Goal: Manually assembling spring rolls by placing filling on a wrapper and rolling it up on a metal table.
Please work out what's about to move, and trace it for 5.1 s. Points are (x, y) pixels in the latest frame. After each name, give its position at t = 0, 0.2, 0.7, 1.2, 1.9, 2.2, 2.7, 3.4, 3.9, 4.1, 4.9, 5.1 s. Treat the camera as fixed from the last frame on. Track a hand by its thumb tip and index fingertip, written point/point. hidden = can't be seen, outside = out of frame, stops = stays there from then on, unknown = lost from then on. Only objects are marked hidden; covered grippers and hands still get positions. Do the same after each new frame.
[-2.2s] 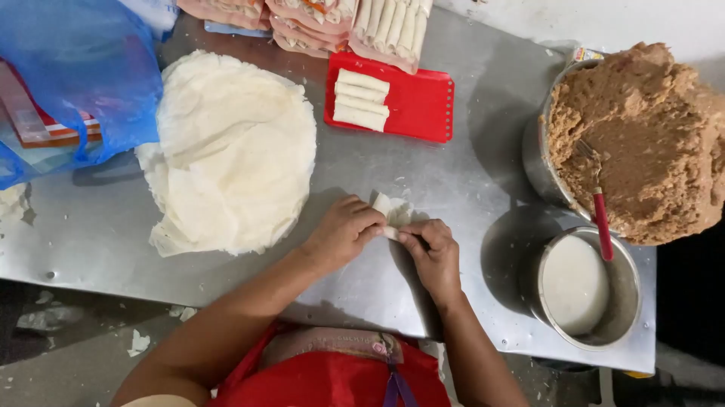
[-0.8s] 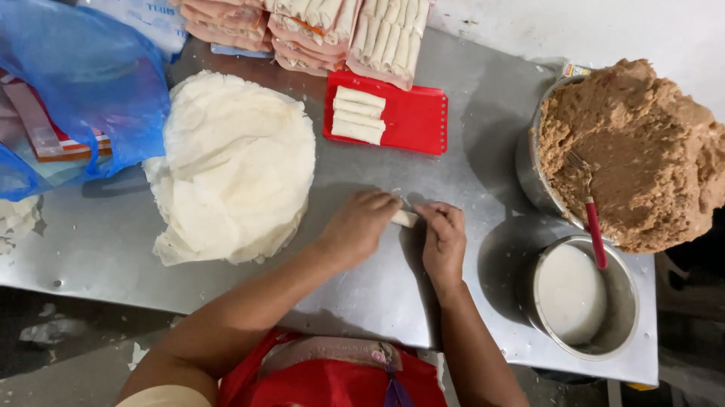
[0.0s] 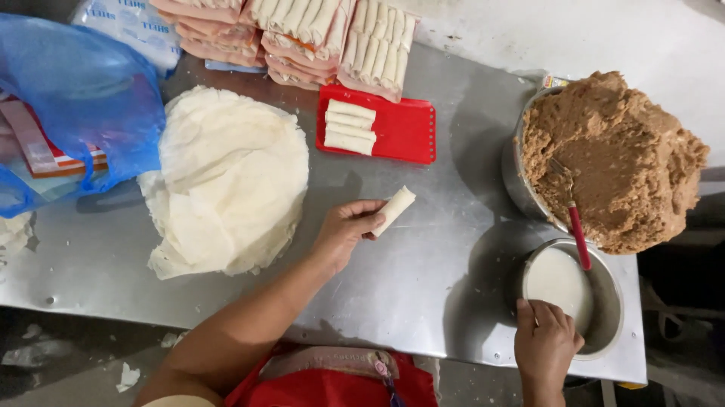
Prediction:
spring roll: (392, 211) (399, 226) (388, 212) (361, 100) (346, 104) stops
spring roll wrapper: hidden hidden hidden hidden hidden hidden (280, 221) (402, 170) (456, 230) (454, 222) (399, 223) (402, 223)
left hand: (384, 217)/(388, 203) (390, 234)/(394, 216) (384, 211)/(386, 210) (352, 138)/(326, 80) (352, 180)/(335, 114) (215, 194)/(190, 174) (280, 198)/(274, 174) (381, 160)/(378, 154) (427, 231)/(443, 200) (430, 228)/(438, 208) (386, 262)/(394, 255) (388, 264)/(394, 259)
right hand: (522, 305)/(523, 304) (496, 289)/(516, 268) (394, 221)/(394, 205) (374, 114)/(374, 100) (365, 107)/(351, 96) (360, 124)/(349, 110) (322, 192)/(322, 175) (446, 174)/(449, 178) (487, 226)/(487, 223) (483, 222)/(488, 216) (400, 277)/(408, 252) (416, 267)/(405, 258)

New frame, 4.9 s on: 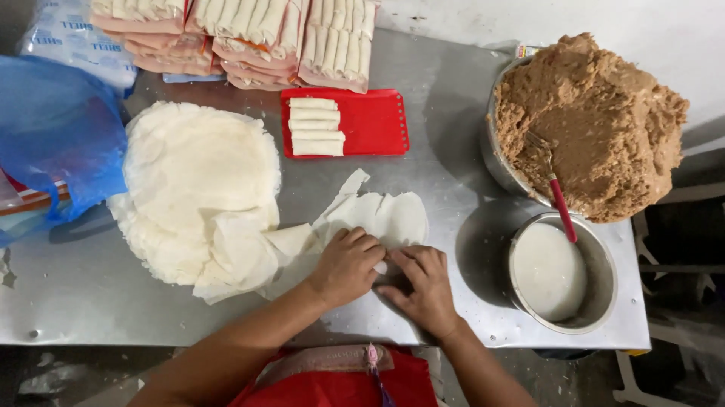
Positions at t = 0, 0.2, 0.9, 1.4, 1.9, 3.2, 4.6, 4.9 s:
spring roll wrapper: (379, 228) (382, 229) (385, 244) (385, 244) (385, 244) (385, 244) (387, 233) (386, 244)
red-handled fork: (554, 187) (554, 187) (551, 179) (590, 190) (426, 266) (419, 270) (550, 186) (550, 186)
torn wrapper pieces: (278, 251) (278, 251) (293, 256) (207, 236) (181, 243) stops
left hand: (373, 268)/(381, 260) (374, 270)/(380, 265) (313, 267)/(317, 243) (231, 212)/(208, 179) (367, 271)/(368, 273) (362, 278)/(365, 276) (378, 266)/(380, 257) (377, 269)/(378, 272)
right hand: (387, 282)/(393, 257) (402, 271)/(390, 263) (555, 200)/(563, 179) (599, 227)/(589, 185) (439, 291)/(425, 265) (433, 293)/(422, 279) (392, 275)/(393, 261) (389, 279)/(390, 270)

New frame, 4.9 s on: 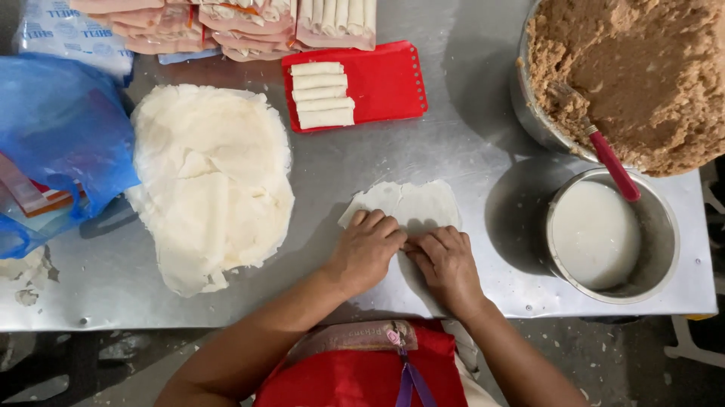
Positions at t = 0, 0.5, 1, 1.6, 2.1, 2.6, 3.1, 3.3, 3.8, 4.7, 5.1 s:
left hand: (396, 242)/(398, 245) (404, 240)/(411, 232) (386, 243)/(397, 229) (387, 228)/(388, 220) (396, 243)/(405, 234) (382, 241)/(406, 221) (398, 247)/(404, 224) (398, 249)/(404, 231) (400, 229)/(401, 227) (401, 202)/(398, 201) (402, 205)/(406, 202)
right hand: (410, 251)/(411, 242) (423, 251)/(425, 245) (407, 246)/(408, 227) (401, 248)/(404, 233) (472, 248)/(487, 224) (515, 244)/(539, 214) (407, 209)/(408, 172) (401, 209)/(402, 179) (410, 237)/(418, 222) (416, 203)/(421, 203) (413, 212)/(417, 196)

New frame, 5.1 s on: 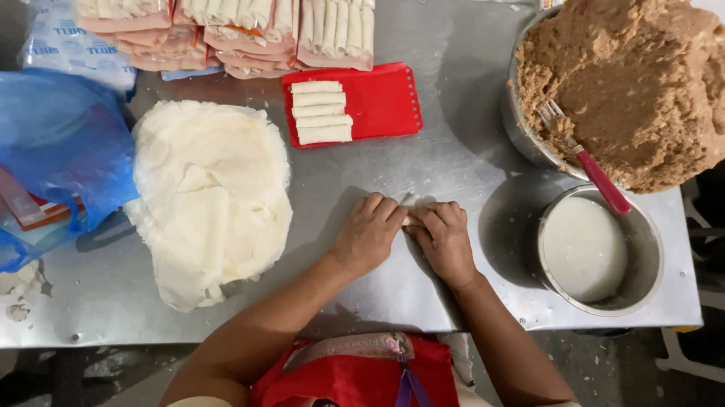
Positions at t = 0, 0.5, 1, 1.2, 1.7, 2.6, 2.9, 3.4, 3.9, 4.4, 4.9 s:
spring roll wrapper: (409, 220) (403, 213) (411, 204) (398, 204) (405, 212) (395, 240) (398, 239) (399, 237) (399, 218) (408, 219) (394, 213)
left hand: (397, 220)/(400, 217) (395, 203)/(392, 205) (401, 223)/(408, 198) (393, 191)/(401, 173) (397, 210)/(401, 196) (388, 242)/(393, 225) (386, 237)/(389, 236) (383, 228)/(387, 233) (384, 200)/(390, 199) (400, 218)/(412, 207) (396, 216)/(401, 202)
right hand: (407, 227)/(411, 211) (415, 208)/(416, 206) (435, 210)/(417, 200) (433, 209)/(416, 196) (482, 242)/(494, 212) (407, 230)/(414, 221) (426, 234)/(404, 229) (419, 222)/(402, 213) (417, 212)/(418, 210) (422, 236)/(415, 208) (406, 223)/(406, 204)

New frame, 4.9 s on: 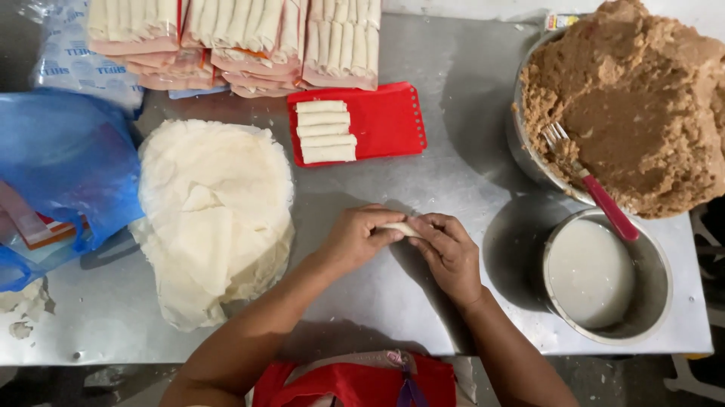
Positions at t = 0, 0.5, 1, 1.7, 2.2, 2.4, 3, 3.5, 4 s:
spring roll wrapper: (400, 228) (369, 171) (322, 100) stops
spring roll wrapper: hidden hidden hidden hidden (249, 234) (310, 267) (391, 213) (396, 239) (408, 159)
left hand: (401, 231)/(406, 216) (376, 180)/(373, 134) (339, 164)/(290, 78) (273, 198)/(223, 149) (235, 222)/(231, 219) (263, 263)/(276, 247) (333, 176)/(323, 147) (403, 224)/(404, 226) (377, 169)/(381, 172)
right hand: (411, 238)/(412, 219) (382, 177)/(389, 170) (345, 98)/(340, 96) (376, 100)/(367, 87) (325, 257)/(326, 192) (333, 243)/(320, 203) (425, 208)/(455, 157) (422, 234)/(421, 227) (449, 182)/(448, 177)

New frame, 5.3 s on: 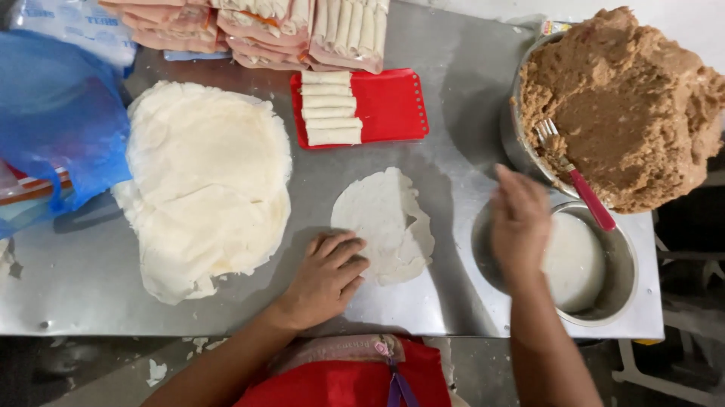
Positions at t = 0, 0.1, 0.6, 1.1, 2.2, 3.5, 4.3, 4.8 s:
red-handled fork: (574, 175) (574, 175) (585, 165) (598, 179) (416, 259) hidden (587, 184) (587, 184)
left hand: (363, 277)/(366, 267) (364, 275)/(366, 271) (358, 266)/(361, 266) (365, 273)/(368, 262) (357, 268)/(363, 269) (368, 258)/(376, 263) (381, 258)/(387, 243) (384, 245)/(388, 234)
right hand: (498, 196)/(502, 169) (567, 198)/(571, 179) (606, 189)/(606, 184) (613, 204)/(584, 170) (438, 266)/(424, 260) (577, 196)/(592, 154) (398, 241)/(397, 236) (395, 266)/(402, 251)

